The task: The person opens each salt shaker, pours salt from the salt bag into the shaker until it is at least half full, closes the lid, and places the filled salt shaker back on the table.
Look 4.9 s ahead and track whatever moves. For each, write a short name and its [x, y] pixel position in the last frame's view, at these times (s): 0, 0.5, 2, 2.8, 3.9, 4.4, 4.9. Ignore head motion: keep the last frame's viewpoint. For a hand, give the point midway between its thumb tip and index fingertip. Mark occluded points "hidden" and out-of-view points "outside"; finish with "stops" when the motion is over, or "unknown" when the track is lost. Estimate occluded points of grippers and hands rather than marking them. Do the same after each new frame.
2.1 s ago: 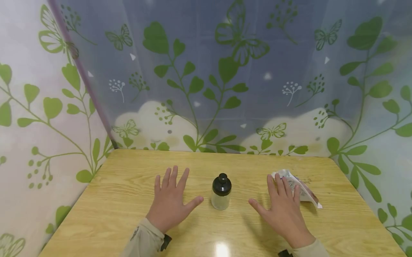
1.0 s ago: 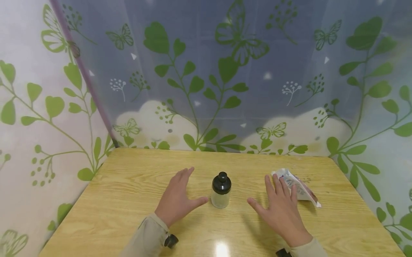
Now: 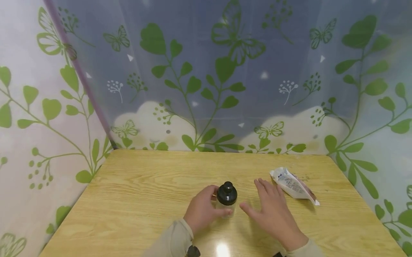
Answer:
black shaker lid: [227, 193] [233, 206] [234, 206] [235, 207] [232, 212] stops
left hand: [227, 197] [232, 212] [233, 214] [239, 213] [234, 215] stops
right hand: [246, 188] [225, 198] [227, 197] [228, 207] [229, 204] [231, 201] [233, 201]

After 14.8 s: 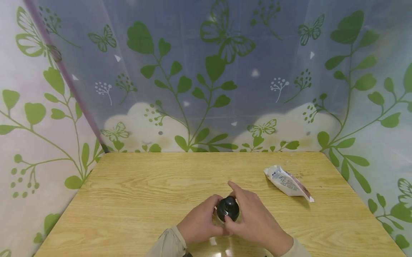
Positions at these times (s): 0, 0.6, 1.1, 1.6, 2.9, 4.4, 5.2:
black shaker lid: [228, 208] [228, 208] [228, 208] [229, 206] [279, 214] [279, 221] [279, 221]
right hand: [226, 195] [225, 194] [226, 195] [228, 193] [273, 211] [290, 182] [288, 175]

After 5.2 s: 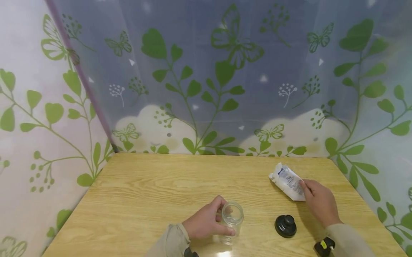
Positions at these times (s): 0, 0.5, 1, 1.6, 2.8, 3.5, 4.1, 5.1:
white salt bag: [290, 183] [286, 181] [281, 176] [269, 181] [250, 196] [255, 196] [271, 182] [265, 183]
left hand: [231, 216] [230, 216] [230, 213] [230, 213] [244, 181] [248, 178] [260, 165] [249, 172]
right hand: [295, 180] [293, 173] [292, 165] [280, 169] [254, 183] [264, 203] [249, 176] [253, 174]

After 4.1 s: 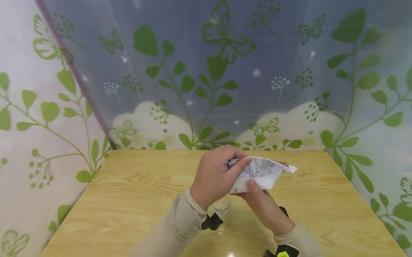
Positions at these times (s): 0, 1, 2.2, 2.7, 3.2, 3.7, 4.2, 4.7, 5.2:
white salt bag: [257, 175] [254, 176] [247, 181] stops
left hand: [248, 159] [240, 166] [232, 178] [230, 180] [229, 181] stops

